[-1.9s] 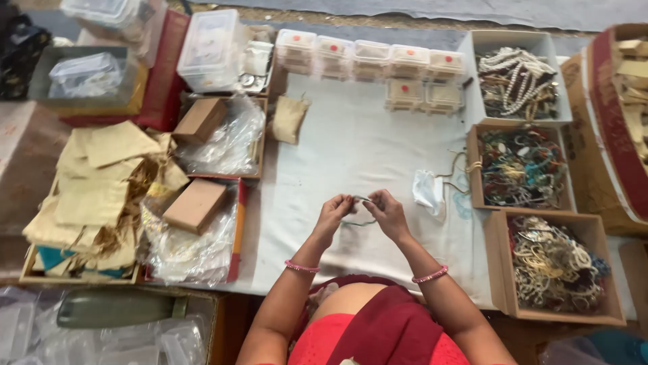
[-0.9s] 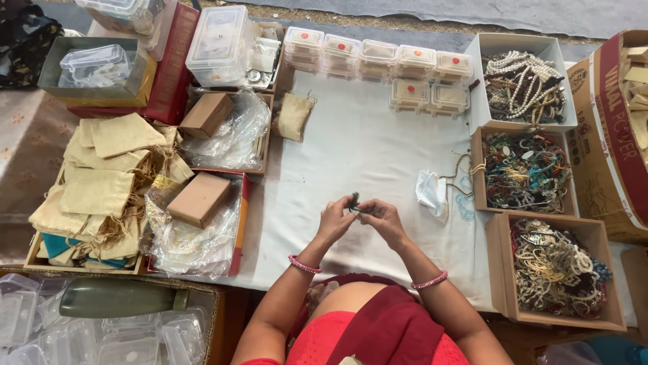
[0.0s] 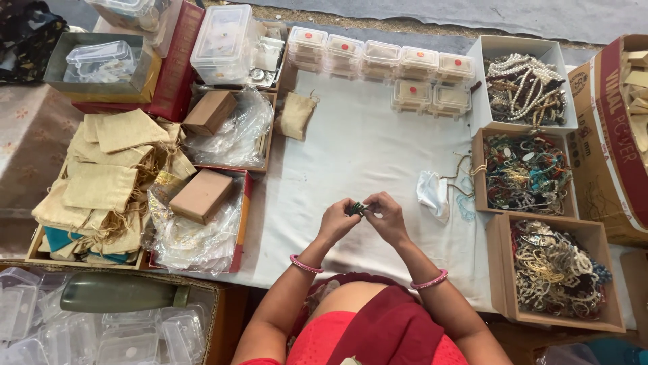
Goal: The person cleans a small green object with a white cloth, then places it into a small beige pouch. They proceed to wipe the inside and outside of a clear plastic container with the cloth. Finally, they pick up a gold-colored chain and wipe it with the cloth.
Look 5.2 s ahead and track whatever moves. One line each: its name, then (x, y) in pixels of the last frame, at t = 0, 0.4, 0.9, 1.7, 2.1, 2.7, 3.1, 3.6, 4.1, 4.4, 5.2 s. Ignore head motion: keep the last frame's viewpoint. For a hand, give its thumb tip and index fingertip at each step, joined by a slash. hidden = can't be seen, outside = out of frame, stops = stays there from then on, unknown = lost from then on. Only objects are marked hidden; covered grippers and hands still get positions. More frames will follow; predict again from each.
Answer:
green bead necklace: (355, 209) (353, 207) (367, 207) (377, 208) (376, 209) (374, 212) (377, 215) (376, 214) (369, 211) (370, 208) (385, 202)
small clear plastic bag: hidden hidden hidden hidden hidden hidden hidden (168, 200) (338, 199) (366, 203) (355, 206)
small brown cardboard box: (201, 196) (201, 196) (201, 196) (201, 196) (196, 190) (176, 187) (179, 186) (194, 192) stops
left hand: (358, 215)/(357, 213) (358, 211)/(356, 211) (357, 212)/(365, 203) (246, 206)/(239, 198) (214, 209)/(172, 192) (200, 201)/(164, 193) (218, 206)/(212, 202) (181, 190)/(182, 192) (336, 186)/(332, 189) (366, 193)/(359, 189) (357, 200)/(351, 188)
right hand: (366, 211)/(366, 205) (361, 213)/(361, 206) (374, 203)/(367, 201) (382, 203)/(380, 198) (381, 205)/(378, 200) (380, 208)/(376, 202) (383, 211)/(379, 205) (382, 210)/(379, 204) (377, 207)/(373, 200) (382, 195)/(372, 196) (389, 195)/(387, 193)

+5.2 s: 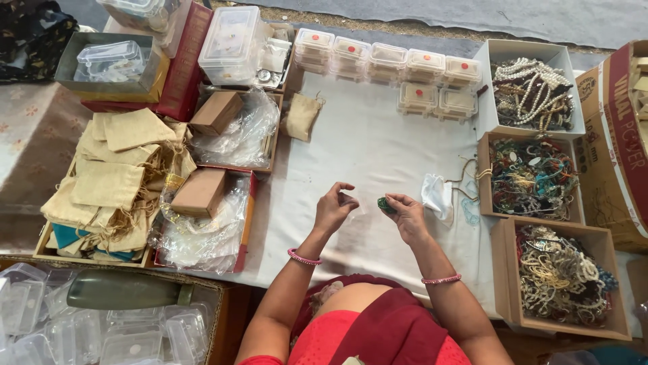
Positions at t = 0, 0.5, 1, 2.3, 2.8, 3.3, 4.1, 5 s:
green bead necklace: (386, 205) (379, 204) (369, 213) (355, 205) (359, 214) (362, 223) (357, 232) (372, 213)
small clear plastic bag: (355, 208) (361, 206) (362, 213) (355, 205) (376, 202) (364, 218) (359, 227) (373, 215)
left hand: (358, 202)/(352, 190) (356, 207)/(360, 194) (358, 210)/(361, 183) (369, 211)/(359, 185) (377, 228)/(350, 181) (377, 227)/(357, 199) (355, 220)/(358, 214) (85, 217)/(82, 226)
right hand: (390, 198)/(388, 196) (386, 198)/(383, 194) (369, 209)/(367, 203) (366, 208)/(371, 202) (373, 207)/(378, 205) (376, 218)/(379, 212) (366, 226)/(364, 210) (379, 207)/(378, 202)

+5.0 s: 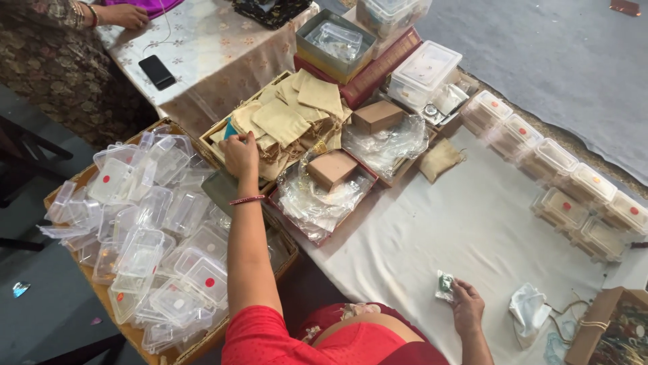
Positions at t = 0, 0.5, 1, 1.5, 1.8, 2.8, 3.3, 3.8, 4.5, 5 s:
small clear plastic bag: (446, 287) (443, 289) (437, 294) (446, 302) (445, 297) (450, 283) hidden hidden hidden hidden
beige drawstring pouch: (280, 122) (286, 124) (414, 209) (436, 240) (432, 241) (438, 259) (457, 264) (443, 269) (444, 267) (431, 257)
beige drawstring pouch: hidden hidden (299, 183) (316, 171) stops
left hand: (250, 134)/(243, 139) (264, 118)/(263, 112) (419, 192)/(429, 192) (429, 257)/(432, 253) (431, 262)/(429, 253) (444, 277)/(440, 270) (446, 277)/(442, 270) (424, 275)/(428, 274) (426, 276)/(430, 274) (416, 248)/(414, 245)
right hand: (456, 284)/(457, 279) (455, 286)/(453, 280) (448, 289)/(447, 283) (457, 299)/(458, 293) (456, 292)/(457, 288) (445, 282)/(456, 277) (456, 276)/(460, 276) (439, 284)/(442, 278) (438, 276)/(443, 269) (514, 316)/(526, 299)

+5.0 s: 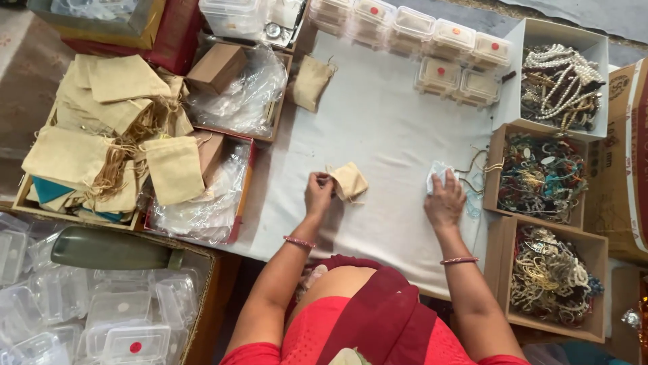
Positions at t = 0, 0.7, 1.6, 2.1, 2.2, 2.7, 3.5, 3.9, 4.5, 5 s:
beige drawstring pouch: (348, 180) (347, 179) (351, 187) (359, 184) (358, 187) (353, 188) (353, 189) (350, 186) (369, 178) (349, 182)
white cloth: (439, 177) (357, 187) (385, 178) (354, 182) (352, 186) (396, 167) (386, 164) (363, 204) (410, 164) (365, 167)
left hand: (332, 180)/(330, 177) (338, 181)/(341, 181) (343, 191)/(346, 185) (336, 178)/(339, 189) (334, 175)/(337, 189) (349, 190)/(348, 186) (345, 191)/(346, 185) (340, 188)/(344, 184) (355, 185)/(360, 182) (345, 200)/(342, 194)
right hand: (432, 194)/(435, 175) (361, 208)/(344, 196) (376, 191)/(365, 172) (349, 198)/(341, 185) (345, 212)/(338, 199) (397, 187)/(388, 173) (385, 183)/(382, 165) (366, 224)/(353, 214) (413, 184)/(407, 165) (369, 185)/(359, 170)

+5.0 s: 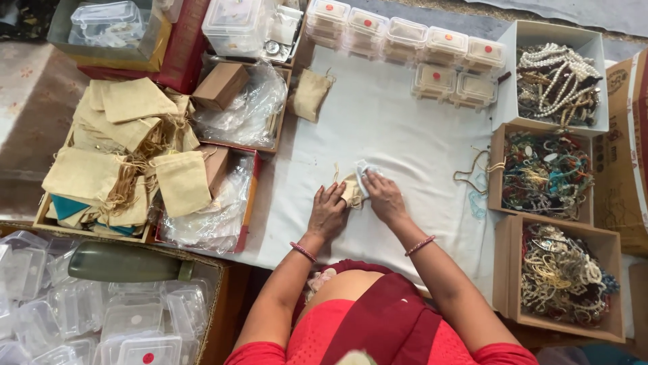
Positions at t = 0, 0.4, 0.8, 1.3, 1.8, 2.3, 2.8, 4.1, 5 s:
beige drawstring pouch: (351, 191) (345, 197) (354, 186) (354, 186) (354, 186) (376, 202) (379, 208) (403, 178) (403, 178)
white cloth: (367, 174) (355, 186) (411, 176) (418, 178) (425, 188) (425, 188) (425, 188) (428, 189) (383, 177)
clear plastic container: (187, 309) (187, 309) (187, 309) (185, 291) (226, 222) (342, 173) (340, 171) (370, 195) (364, 197)
left hand: (348, 208)/(345, 203) (347, 207)/(344, 200) (307, 209)/(302, 198) (217, 292)/(159, 288) (244, 234)/(196, 209) (347, 188)/(348, 156) (358, 220)/(354, 210) (360, 213)/(354, 182) (365, 215)/(351, 177)
right hand: (372, 192)/(361, 178) (367, 209)/(354, 198) (415, 190)/(409, 179) (419, 193)/(414, 183) (371, 204)/(371, 181) (394, 214)/(384, 210) (398, 216)/(396, 211) (430, 209)/(429, 195) (375, 200)/(380, 187)

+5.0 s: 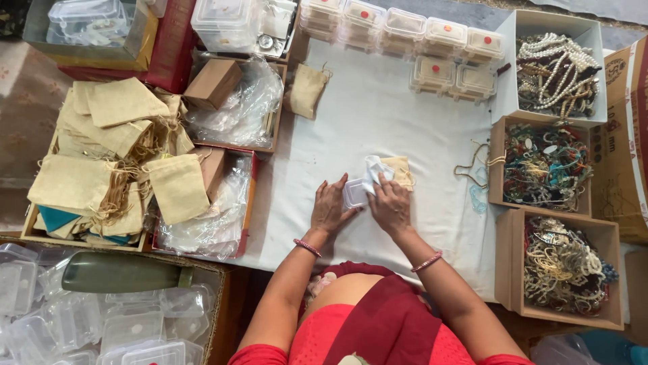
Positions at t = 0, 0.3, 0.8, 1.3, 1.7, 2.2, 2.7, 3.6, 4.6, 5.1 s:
white cloth: (377, 172) (348, 177) (386, 181) (360, 178) (384, 180) (360, 186) (377, 164) (391, 181) (388, 184) (360, 178)
clear plastic container: (357, 193) (370, 187) (364, 191) (354, 195) (363, 189) (370, 184) (356, 187) (364, 188) (364, 190) (352, 193)
right hand: (369, 195)/(374, 182) (348, 206)/(346, 191) (388, 206)/(387, 195) (356, 199)/(354, 186) (375, 199)/(379, 184) (361, 209)/(356, 196) (369, 191)/(370, 175) (386, 206)/(383, 193) (389, 203)/(385, 198) (364, 191)/(356, 182)

